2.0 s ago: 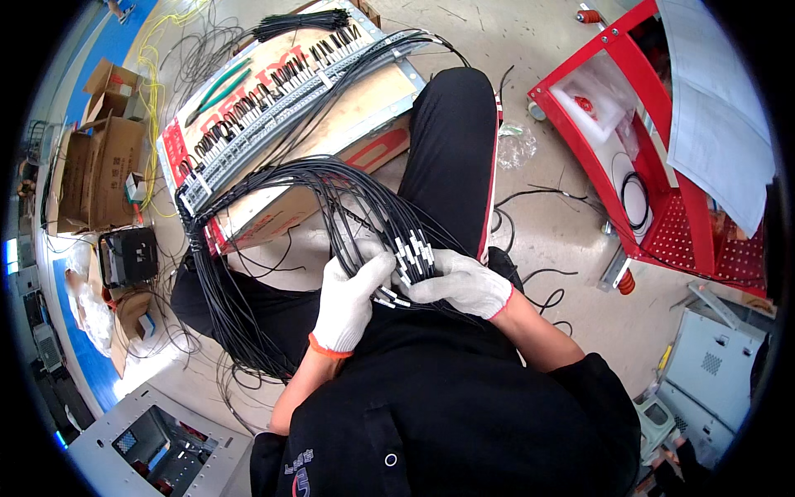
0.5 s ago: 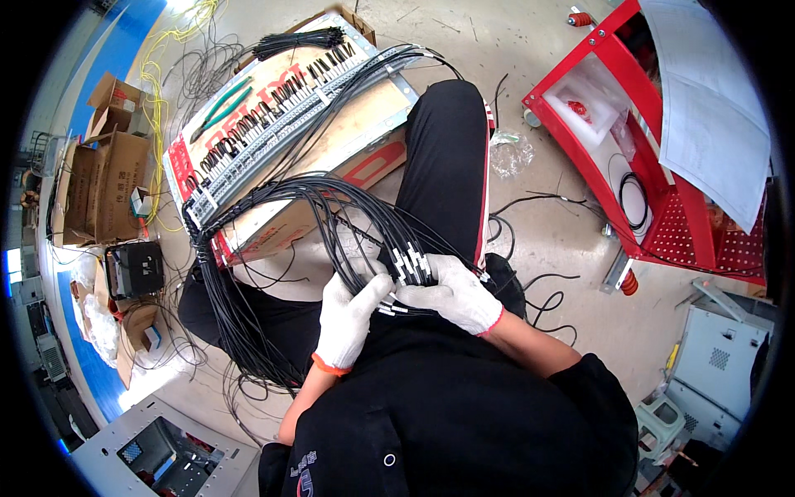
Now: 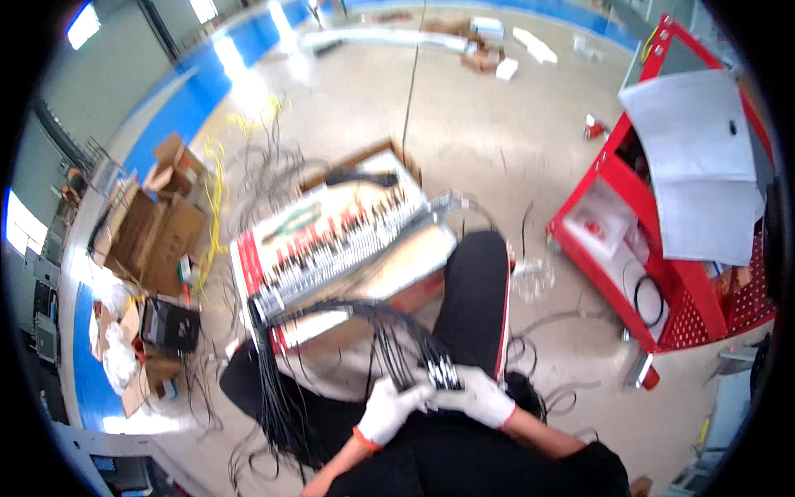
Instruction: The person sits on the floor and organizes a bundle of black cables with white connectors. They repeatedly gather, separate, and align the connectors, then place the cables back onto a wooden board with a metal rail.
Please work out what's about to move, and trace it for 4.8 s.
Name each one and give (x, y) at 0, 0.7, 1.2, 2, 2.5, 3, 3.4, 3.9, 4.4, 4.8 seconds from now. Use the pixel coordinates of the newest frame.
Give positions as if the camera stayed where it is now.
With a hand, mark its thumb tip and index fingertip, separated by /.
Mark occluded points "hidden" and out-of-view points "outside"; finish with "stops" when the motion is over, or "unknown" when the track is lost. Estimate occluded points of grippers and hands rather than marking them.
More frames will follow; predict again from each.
left hand: (430, 390)/(431, 385) (421, 374)/(426, 370) (423, 371)/(431, 369) (415, 387)/(422, 369) (416, 380)/(420, 367) (421, 384)/(420, 377) (422, 381)/(419, 375) (411, 372)/(418, 375) (387, 357)/(415, 359) (418, 372)/(427, 358)
right hand: (433, 398)/(429, 387) (435, 391)/(432, 371) (440, 390)/(431, 369) (440, 399)/(429, 376) (434, 402)/(425, 375) (439, 395)/(426, 381) (436, 403)/(426, 389) (433, 404)/(423, 394) (442, 391)/(428, 382) (456, 378)/(435, 365)

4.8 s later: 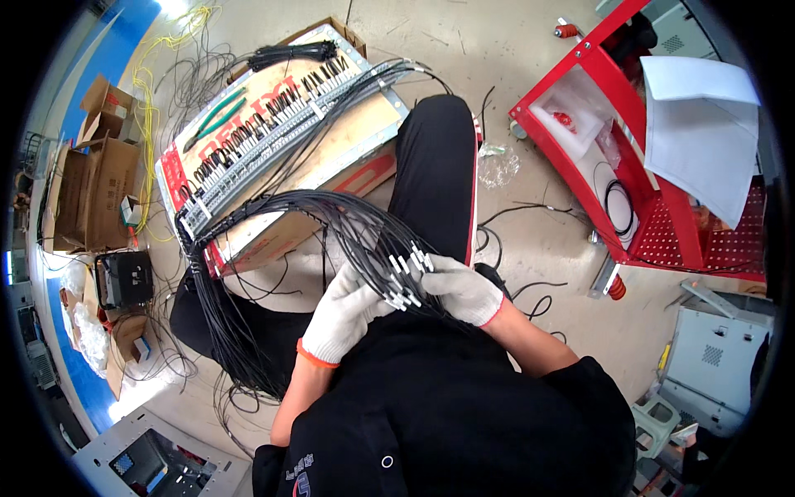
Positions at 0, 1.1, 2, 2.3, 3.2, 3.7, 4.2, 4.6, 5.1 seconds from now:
bundle of black cables with white connectors: (360, 219) (349, 184) (323, 190) (321, 188) (289, 201) (282, 202) (291, 195) (292, 193) (264, 213)
single black cable: hidden (324, 248) (398, 277) (406, 250) hidden hidden (303, 166) (240, 137) (349, 178)
left hand: (374, 275)/(384, 257) (321, 252)/(308, 247) (351, 254)/(366, 237) (324, 196)/(325, 194) (306, 213)/(305, 194) (295, 212)/(294, 187) (290, 190)/(301, 175) (292, 195)/(304, 186) (284, 186)/(305, 165)
right hand: (423, 282)/(394, 264) (446, 273)/(453, 246) (474, 309)/(473, 302) (516, 304)/(510, 300) (311, 208)/(298, 195) (290, 183)/(285, 185) (293, 185)/(294, 175) (245, 137)/(224, 119) (398, 158)/(397, 148)

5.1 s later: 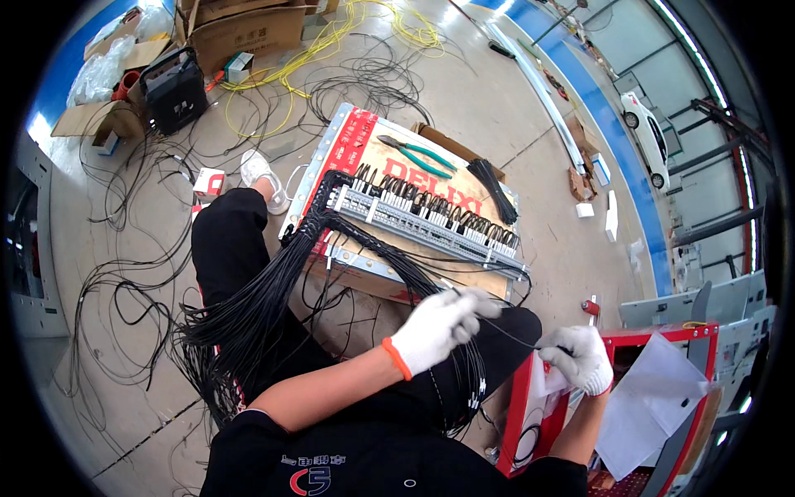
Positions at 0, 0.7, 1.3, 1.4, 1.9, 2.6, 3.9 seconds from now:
bundle of black cables with white connectors: (420, 280) (415, 278) (416, 274) (419, 275) (417, 270) (422, 278) (443, 351)
single black cable: (509, 335) (461, 215) (501, 230) (513, 270) (497, 274) (481, 286) hidden
left hand: (468, 293)/(481, 294) (377, 276)/(371, 256) (395, 276)/(392, 263) (397, 275)/(393, 262) (387, 271)/(384, 256) (381, 252)/(384, 245) (370, 258)/(373, 239)
right hand: (543, 353)/(544, 347) (456, 255)/(454, 229) (525, 265)/(518, 236) (514, 290)/(509, 274) (405, 279)/(404, 247) (423, 258)/(415, 261) (373, 301)/(378, 284)

